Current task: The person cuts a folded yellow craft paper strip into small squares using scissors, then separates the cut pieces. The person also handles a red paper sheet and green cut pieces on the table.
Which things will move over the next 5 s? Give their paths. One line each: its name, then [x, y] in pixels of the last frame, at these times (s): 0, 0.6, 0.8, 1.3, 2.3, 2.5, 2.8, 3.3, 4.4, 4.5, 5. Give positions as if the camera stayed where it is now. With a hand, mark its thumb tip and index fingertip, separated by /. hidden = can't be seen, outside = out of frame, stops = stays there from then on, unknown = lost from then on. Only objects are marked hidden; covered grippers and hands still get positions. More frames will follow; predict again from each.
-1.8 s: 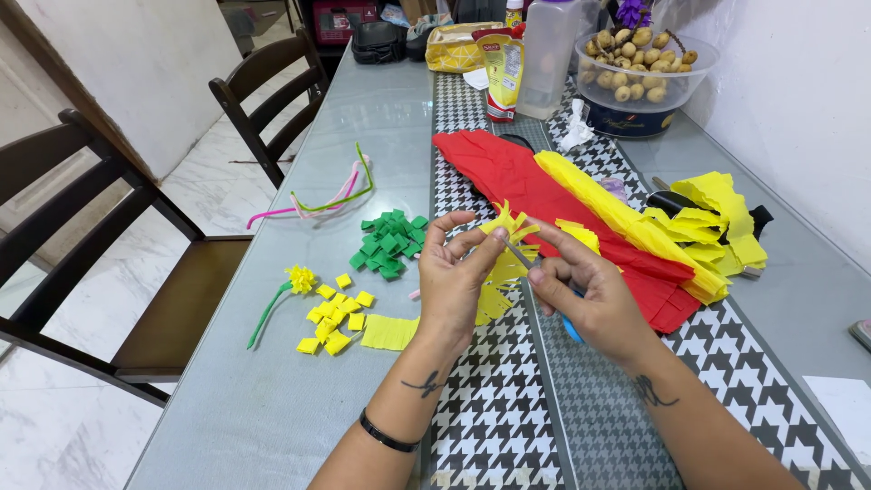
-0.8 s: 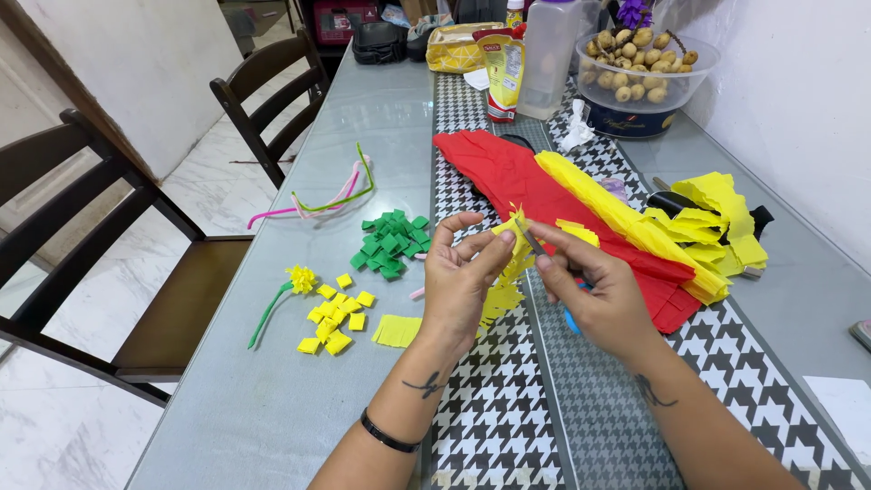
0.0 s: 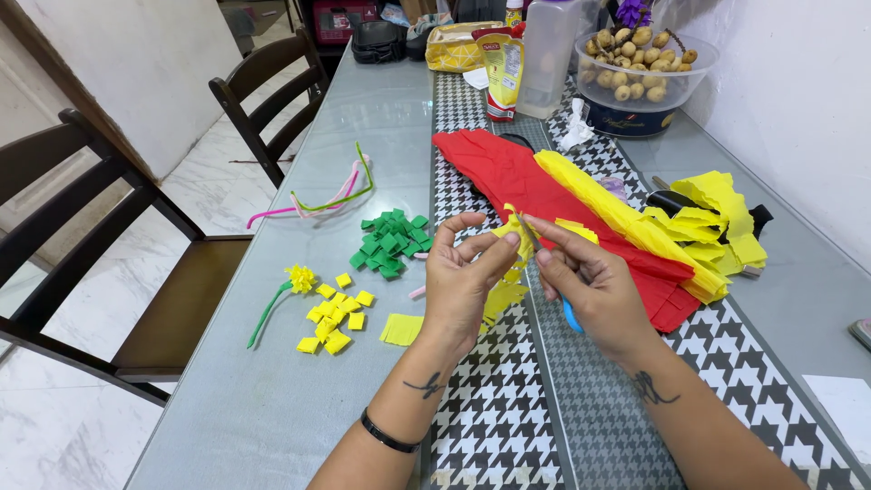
blue-handled scissors: [555, 278] [557, 272] [556, 272] [572, 269] [563, 283] [564, 280] [561, 275] [574, 286] [573, 265] [563, 274] [569, 258]
right hand: [540, 260]/[527, 223] [547, 263]/[534, 227] [543, 261]/[530, 225] [562, 252]/[549, 208] [549, 262]/[531, 227] [548, 261]/[532, 223] [544, 263]/[533, 222] [556, 259]/[532, 221] [557, 254]/[556, 202] [551, 265]/[545, 213] [543, 256]/[545, 214]

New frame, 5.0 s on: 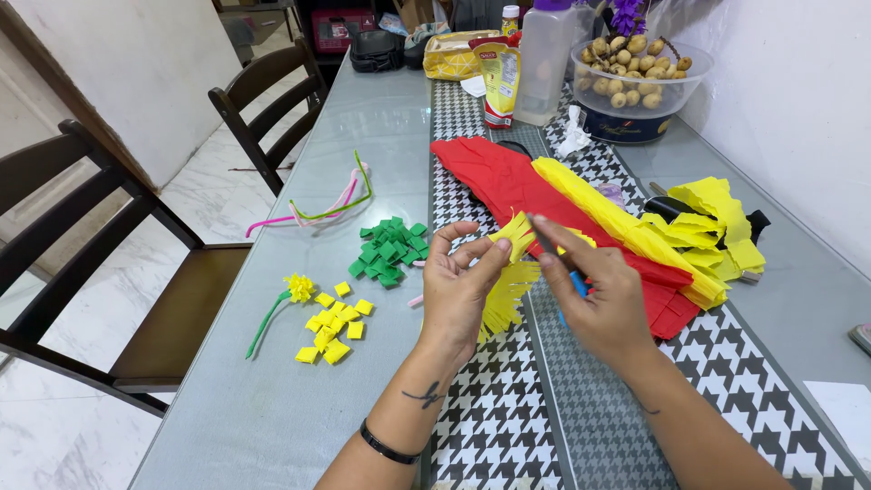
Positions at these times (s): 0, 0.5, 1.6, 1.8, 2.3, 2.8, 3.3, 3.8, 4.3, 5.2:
yellow fringed paper strip: [514, 269] [514, 269] [515, 272] [517, 268] [514, 266] [521, 257] [521, 266] [520, 259] [527, 257] [516, 259]
blue-handled scissors: [566, 267] [558, 291] [553, 288] [561, 276] [555, 291] [577, 265] [558, 279] [563, 279] [586, 259] [558, 294]
right hand: [540, 265]/[542, 223] [545, 271]/[530, 237] [535, 275]/[523, 234] [531, 272]/[530, 230] [541, 274]/[530, 235] [564, 254]/[563, 209] [535, 278]/[530, 237] [546, 276]/[547, 214] [570, 248]/[575, 202] [541, 273]/[529, 235]

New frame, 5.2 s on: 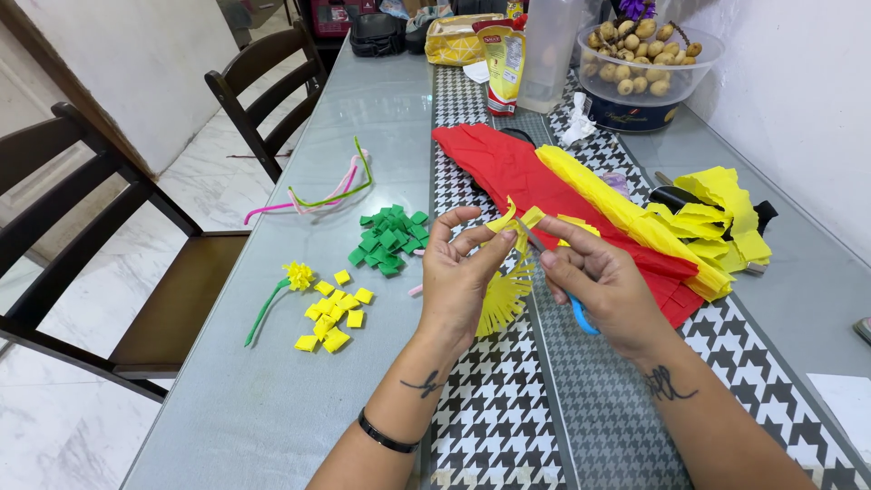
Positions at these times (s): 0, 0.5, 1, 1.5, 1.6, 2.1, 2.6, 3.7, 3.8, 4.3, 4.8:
blue-handled scissors: [563, 283] [585, 265] [559, 271] [573, 272] [568, 277] [571, 261] [574, 274] [582, 262] [583, 272] [565, 281] [575, 273]
right hand: [546, 262]/[533, 223] [573, 248]/[559, 201] [546, 261]/[534, 223] [563, 253]/[555, 208] [555, 258]/[535, 216] [543, 254]/[544, 214] [560, 251]/[540, 210] [570, 248]/[561, 201] [570, 252]/[550, 203] [551, 262]/[534, 227] [564, 259]/[555, 207]

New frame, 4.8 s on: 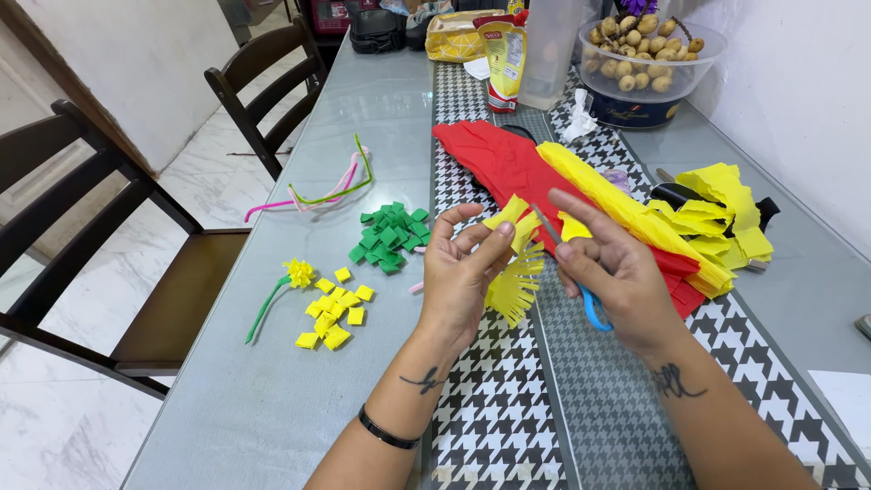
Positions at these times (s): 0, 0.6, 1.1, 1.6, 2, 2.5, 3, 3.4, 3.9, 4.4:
right hand: [563, 255]/[554, 203] [543, 256]/[539, 214] [551, 263]/[537, 213] [566, 246]/[558, 198] [549, 256]/[530, 223] [558, 255]/[545, 205] [544, 259]/[538, 213] [555, 259]/[542, 212] [549, 254]/[546, 207] [554, 252]/[532, 224]

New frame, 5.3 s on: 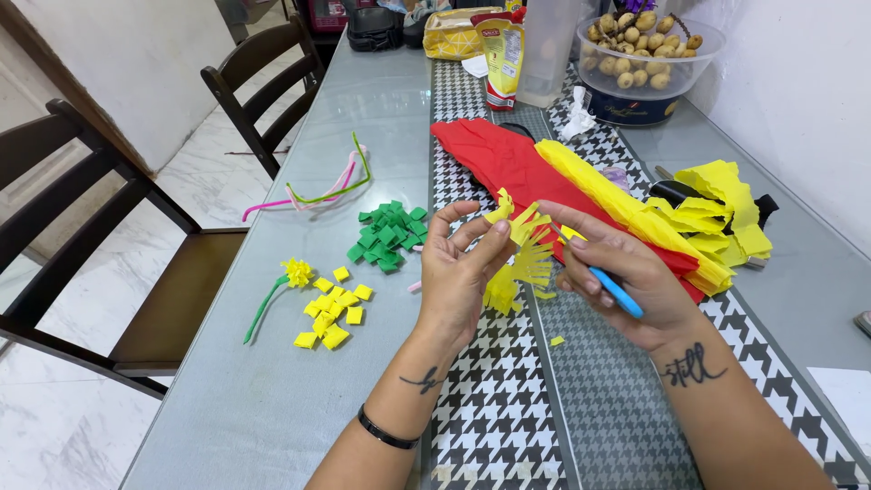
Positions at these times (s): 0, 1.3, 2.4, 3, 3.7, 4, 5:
blue-handled scissors: [593, 272] [571, 277] [564, 270] [581, 278] [581, 252] [565, 273] [586, 253]
right hand: [580, 244]/[543, 211] [558, 255]/[534, 217] [546, 262]/[538, 208] [563, 254]/[536, 215] [552, 248]/[559, 194] [548, 257]/[533, 216] [556, 245]/[574, 190]

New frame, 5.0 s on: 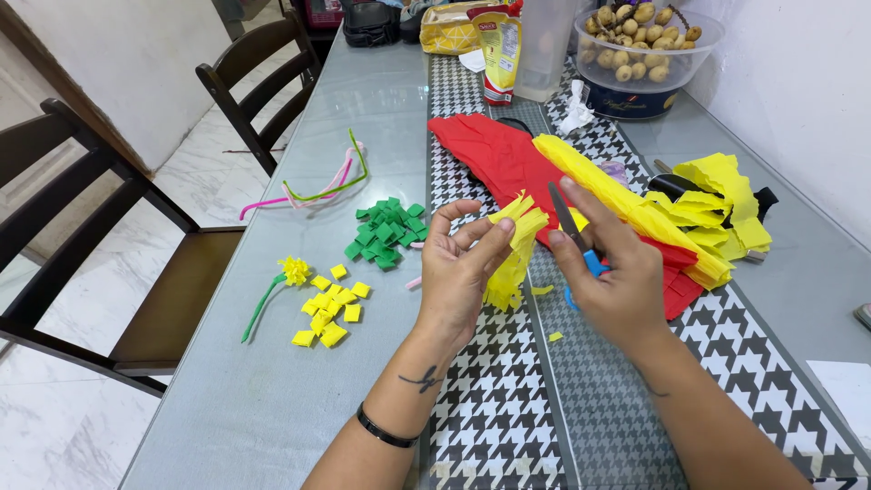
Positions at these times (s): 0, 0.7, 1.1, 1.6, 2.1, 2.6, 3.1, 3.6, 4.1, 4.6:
blue-handled scissors: [582, 248] [577, 252] [560, 268] [571, 250] [554, 265] [572, 260] [576, 253] [556, 263] [578, 271] [574, 250]
right hand: [552, 240]/[570, 185] [561, 242]/[562, 186] [547, 253]/[529, 224] [544, 248]/[552, 193] [537, 259]/[527, 214] [554, 254]/[553, 195] [553, 249]/[555, 192] [539, 258]/[529, 212] [560, 255]/[537, 215] [548, 248]/[551, 194]

